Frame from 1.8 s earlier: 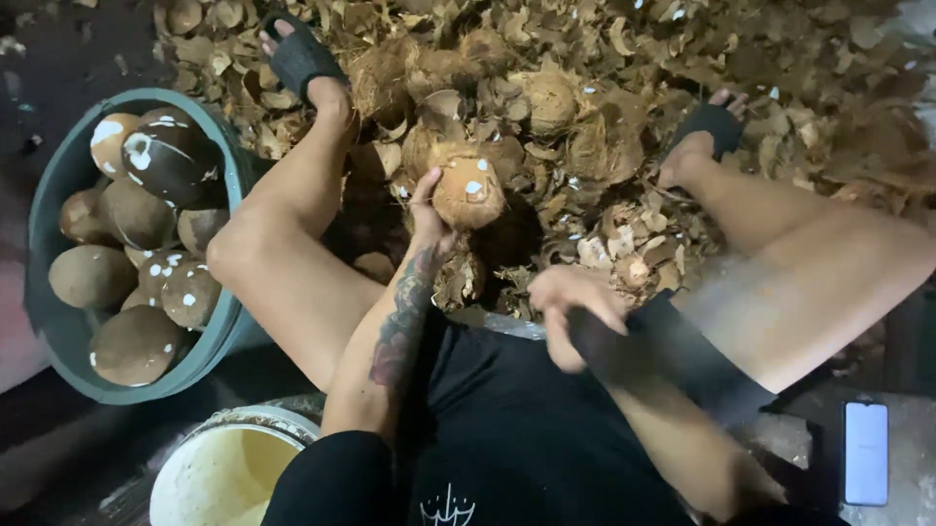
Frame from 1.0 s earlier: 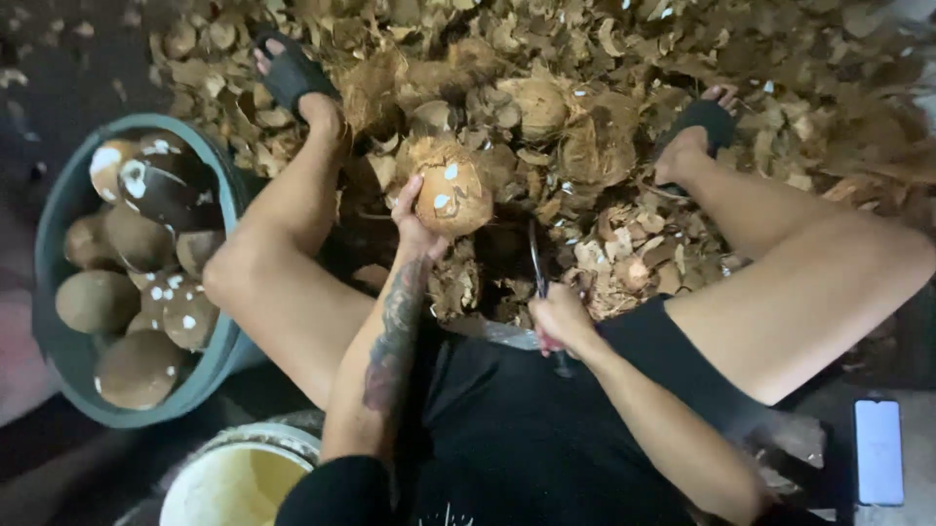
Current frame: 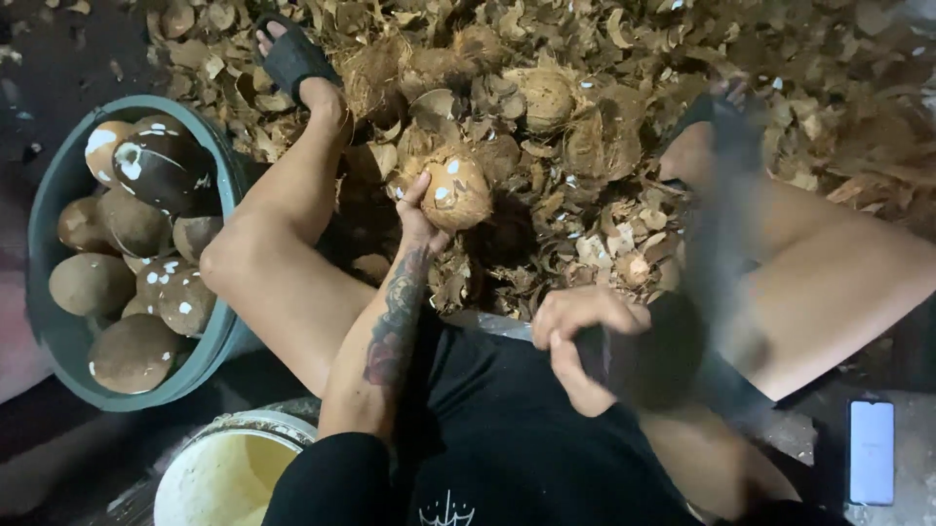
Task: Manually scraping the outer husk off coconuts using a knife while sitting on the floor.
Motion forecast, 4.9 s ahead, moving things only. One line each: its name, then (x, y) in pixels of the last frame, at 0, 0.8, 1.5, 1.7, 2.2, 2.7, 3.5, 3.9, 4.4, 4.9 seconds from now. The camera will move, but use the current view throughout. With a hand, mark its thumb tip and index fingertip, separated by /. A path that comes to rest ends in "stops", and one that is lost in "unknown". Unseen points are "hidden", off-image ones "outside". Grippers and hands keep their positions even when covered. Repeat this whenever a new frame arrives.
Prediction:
light brown coconut: (455, 193) (449, 186) (447, 182) (452, 186) (452, 186) (451, 183) (447, 190) (441, 155) (459, 191) (452, 183)
curved knife with dark handle: (695, 300) (511, 248) (537, 263) (563, 247) (535, 242) (536, 244) (654, 267) (534, 234) (520, 252) (749, 317)
left hand: (421, 170)/(443, 167) (408, 158)/(440, 152) (405, 146)/(438, 143) (409, 146)/(432, 153) (409, 156)/(440, 156) (399, 154)/(429, 148) (407, 160)/(438, 158) (369, 155)/(416, 138) (443, 181)/(449, 145) (418, 171)/(442, 158)
right hand: (543, 328)/(549, 339) (527, 297)/(530, 272) (539, 305)/(543, 317) (542, 302)/(562, 288) (538, 295)/(545, 298) (538, 295)/(541, 301) (551, 311)/(564, 319) (528, 293)/(534, 303) (523, 302)/(534, 314) (552, 333)/(568, 337)

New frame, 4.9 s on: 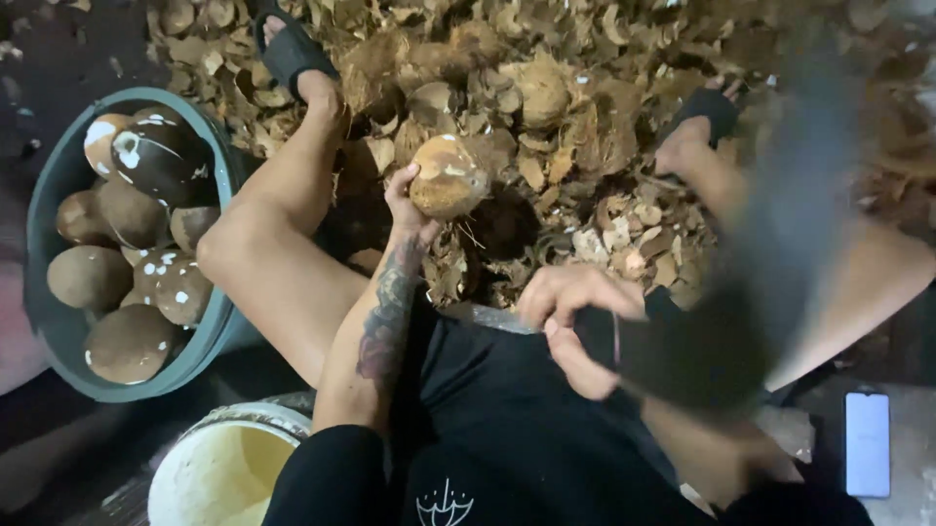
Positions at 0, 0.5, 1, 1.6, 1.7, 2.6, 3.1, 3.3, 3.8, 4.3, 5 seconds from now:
light brown coconut: (449, 177) (453, 185) (440, 170) (447, 173) (450, 180) (438, 175) (459, 181) (429, 171) (443, 183) (452, 178) (452, 181)
curved knife with dark handle: (739, 300) (578, 202) (535, 231) (541, 230) (571, 214) (528, 264) (575, 296) (524, 259) (517, 250) (573, 317) (491, 258)
left hand: (414, 164)/(438, 152) (413, 151)/(428, 156) (405, 146)/(437, 144) (408, 151)/(438, 147) (414, 154)/(441, 152) (394, 157)/(428, 151) (423, 158)/(443, 159) (377, 156)/(422, 139) (396, 163)/(426, 156) (412, 157)/(434, 156) (414, 161)/(437, 149)
right hand: (545, 319)/(561, 323) (543, 273)/(552, 287) (530, 278)/(540, 298) (528, 289)/(537, 307) (532, 298)/(539, 314) (515, 292)/(514, 298) (529, 296)/(538, 291) (522, 299)/(527, 313) (516, 288)/(521, 289) (523, 300)/(537, 296) (481, 319)/(492, 317)

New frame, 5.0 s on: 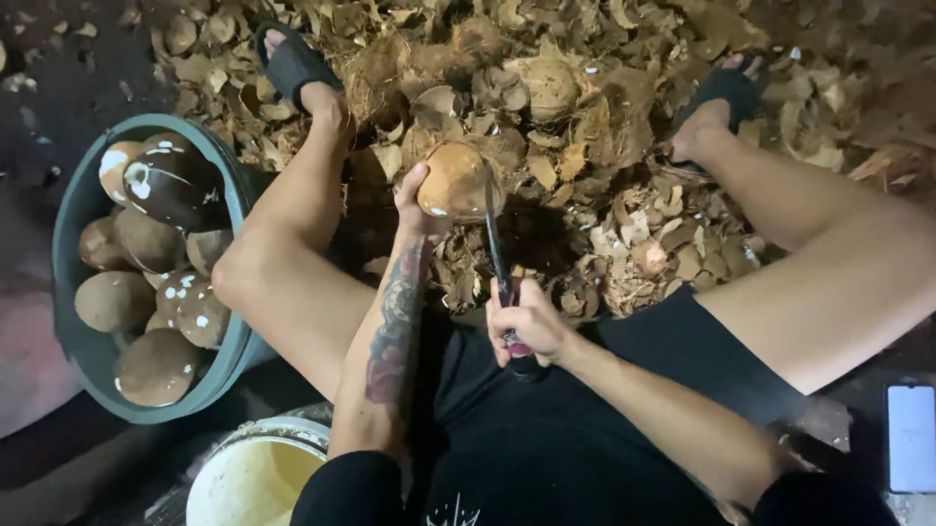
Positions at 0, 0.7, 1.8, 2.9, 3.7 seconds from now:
light brown coconut: (458, 183) (472, 197) (457, 201) (466, 194) (459, 193)
curved knife with dark handle: (499, 263) (542, 255) (668, 364) (549, 243) (715, 353)
left hand: (419, 166)/(441, 151) (452, 177)/(463, 153) (426, 164)/(452, 169) (421, 162)/(456, 160) (426, 158)/(447, 158)
right hand: (492, 326)/(503, 323) (565, 286)/(562, 288) (562, 307)/(567, 310) (532, 319)/(543, 310) (544, 320)/(562, 330)

